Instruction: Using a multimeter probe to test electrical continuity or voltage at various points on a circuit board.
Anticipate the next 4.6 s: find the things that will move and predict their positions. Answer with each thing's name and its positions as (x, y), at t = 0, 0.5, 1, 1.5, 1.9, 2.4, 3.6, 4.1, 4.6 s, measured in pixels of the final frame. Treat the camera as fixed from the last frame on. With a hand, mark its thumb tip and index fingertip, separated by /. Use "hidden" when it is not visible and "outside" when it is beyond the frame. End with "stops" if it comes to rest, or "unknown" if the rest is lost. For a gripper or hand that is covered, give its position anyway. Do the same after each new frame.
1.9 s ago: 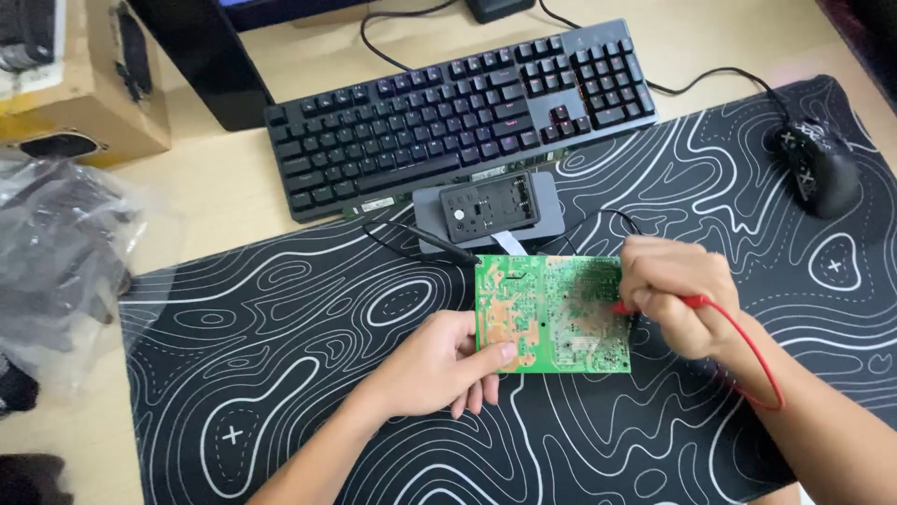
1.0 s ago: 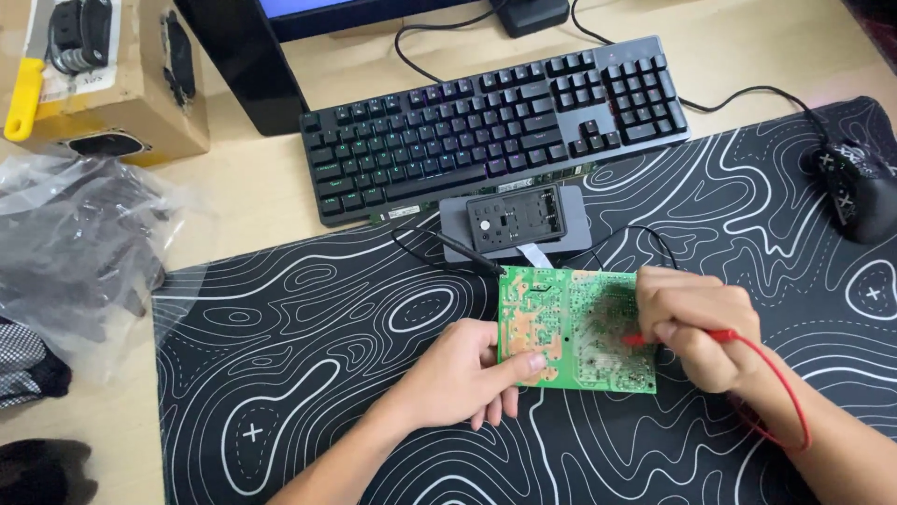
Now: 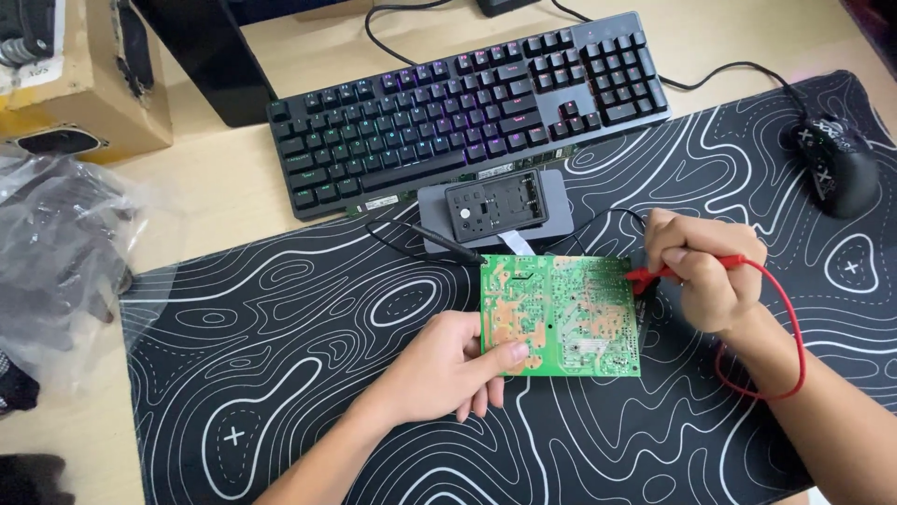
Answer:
red multimeter probe: (683, 268) (659, 294) (623, 332) (626, 295) (645, 271) (612, 325) (583, 355) (575, 334) (596, 310)
right hand: (677, 257)/(666, 275) (654, 278)/(642, 302) (614, 313)/(601, 335) (625, 275)/(602, 291) (646, 249)/(622, 268) (610, 312)/(588, 320) (571, 356)/(549, 344) (564, 346)/(541, 326) (586, 314)/(561, 298)

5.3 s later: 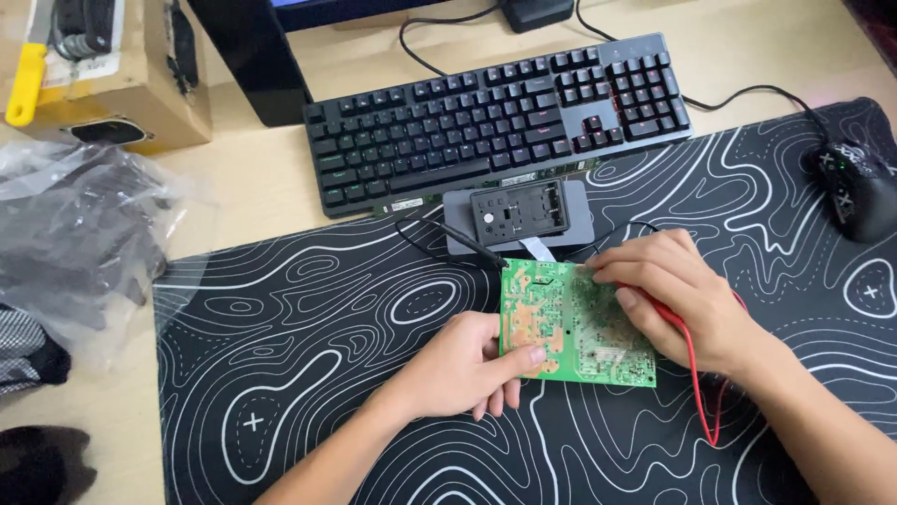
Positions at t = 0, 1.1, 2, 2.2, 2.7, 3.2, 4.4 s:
red multimeter probe: (645, 297) (613, 365) (623, 328) (628, 325) (646, 327) (648, 328) (581, 328)
left hand: (544, 354)/(534, 378) (543, 352)/(527, 378) (543, 353)/(530, 376) (543, 353)/(528, 377) (545, 353)/(527, 381) (543, 351)/(531, 376) (437, 265)/(427, 304)
right hand: (623, 291)/(599, 283) (577, 362)/(562, 344) (592, 323)/(575, 308) (594, 320)/(582, 303) (612, 317)/(597, 301) (608, 318)/(596, 302) (605, 325)/(576, 303)

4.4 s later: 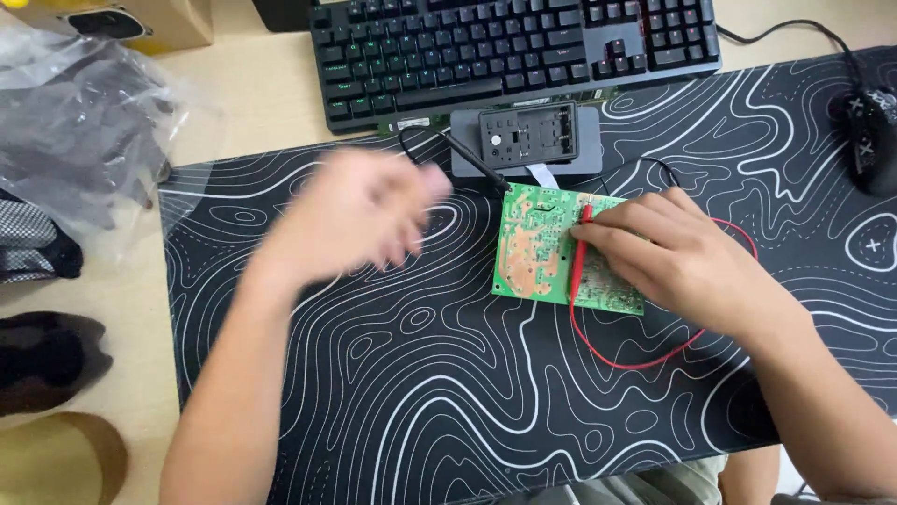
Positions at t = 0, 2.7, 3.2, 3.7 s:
red multimeter probe: (579, 252) (551, 293) (543, 298) (544, 303)
left hand: (442, 177)/(429, 220) (558, 343)/(556, 335) (535, 334)/(549, 328) (534, 338)/(552, 329)
right hand: (603, 251)/(577, 227) (844, 160)/(834, 166) unknown

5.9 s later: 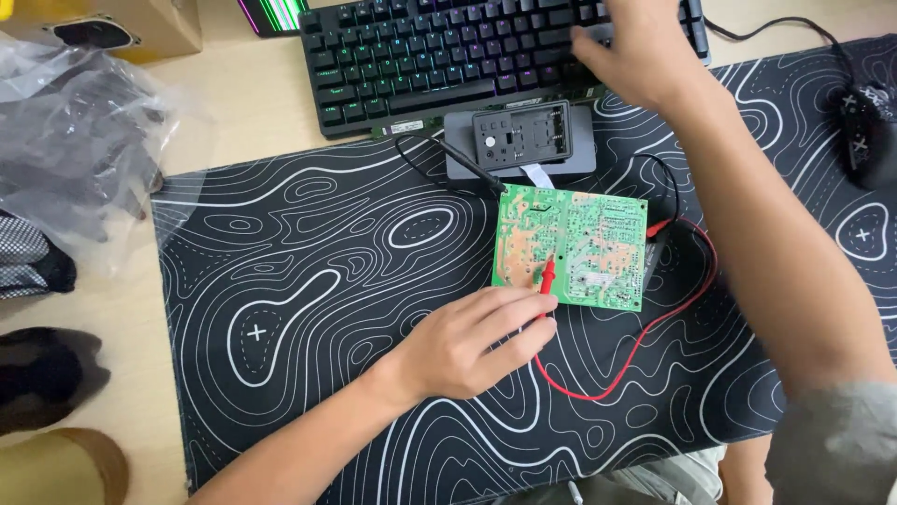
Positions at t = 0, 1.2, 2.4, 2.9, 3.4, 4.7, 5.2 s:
red multimeter probe: (544, 300) (565, 285) (556, 276) (557, 275) (555, 276) (559, 288) (548, 301)
left hand: (534, 333)/(549, 325) (579, 291)/(588, 282) (558, 302)/(571, 294) (557, 300)/(572, 291) (556, 301)/(570, 291) (563, 309)/(573, 299) (554, 309)/(558, 312)
right hand: (579, 32)/(589, 3) (656, 230)/(662, 196) (513, 48)/(483, 48) unknown

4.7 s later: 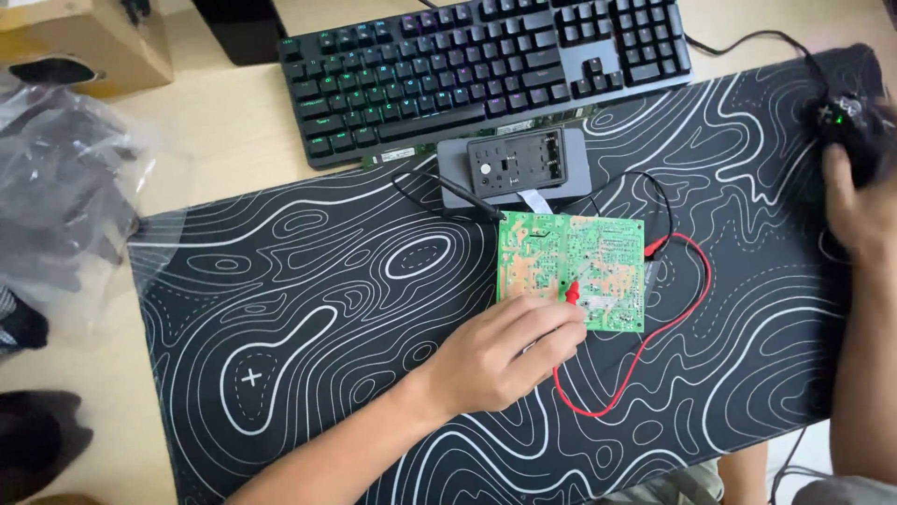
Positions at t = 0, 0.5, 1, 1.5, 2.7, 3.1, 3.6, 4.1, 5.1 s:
red multimeter probe: (565, 321) (554, 335) (558, 327) (547, 328) (549, 325) (551, 330) (548, 322) (565, 327) (566, 331)
black wired mouse: (855, 137) (852, 137) (850, 136) (858, 134) (859, 132) (859, 131) (846, 131) (831, 132) (836, 127)
left hand: (571, 343)/(580, 331) (561, 342)/(566, 346) (556, 335)/(571, 340) (534, 331)/(573, 339) (563, 326)/(565, 312) (566, 335)/(561, 321) (562, 311)/(566, 308) (580, 329)/(578, 318) (576, 329)/(581, 314)

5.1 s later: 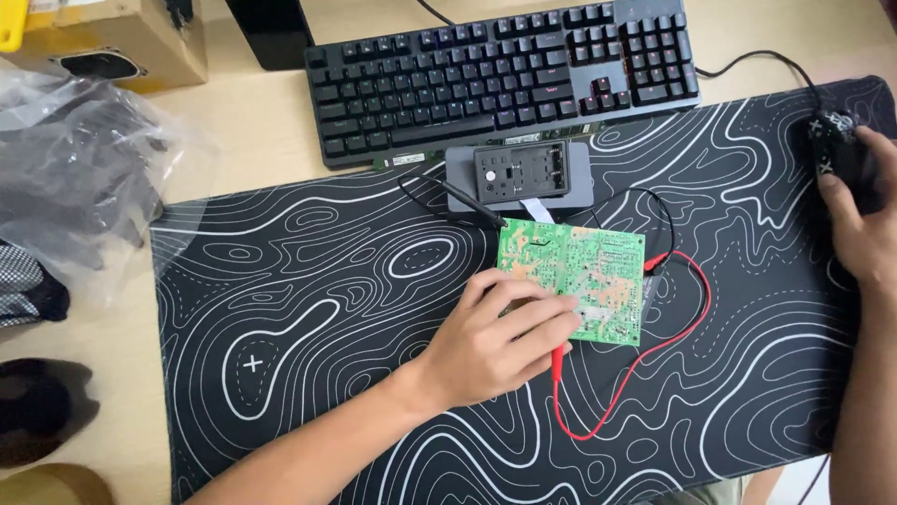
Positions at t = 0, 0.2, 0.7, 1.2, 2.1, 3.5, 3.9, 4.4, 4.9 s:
red multimeter probe: (559, 337) (553, 330) (531, 300) (543, 325) (539, 307) (640, 274) (593, 298) (602, 289) (632, 263)
black wired mouse: (845, 159) (844, 160) (841, 169) (841, 168) (852, 165) (811, 188) stops
left hand: (569, 336)/(575, 322) (565, 334)/(574, 315) (545, 309)/(551, 292) (561, 325)/(561, 303) (554, 305)/(556, 292) (505, 244)/(486, 272) (523, 268)/(470, 292) (528, 292)/(466, 297) (526, 290)/(465, 296)
right hand: (828, 178)/(859, 132) (827, 182)/(856, 138) (829, 192)/(853, 152) (827, 190)/(852, 150) (835, 178)/(878, 137) (626, 280)/(611, 267) (589, 306)/(572, 284) (598, 291)/(582, 273) (625, 260)/(614, 246)

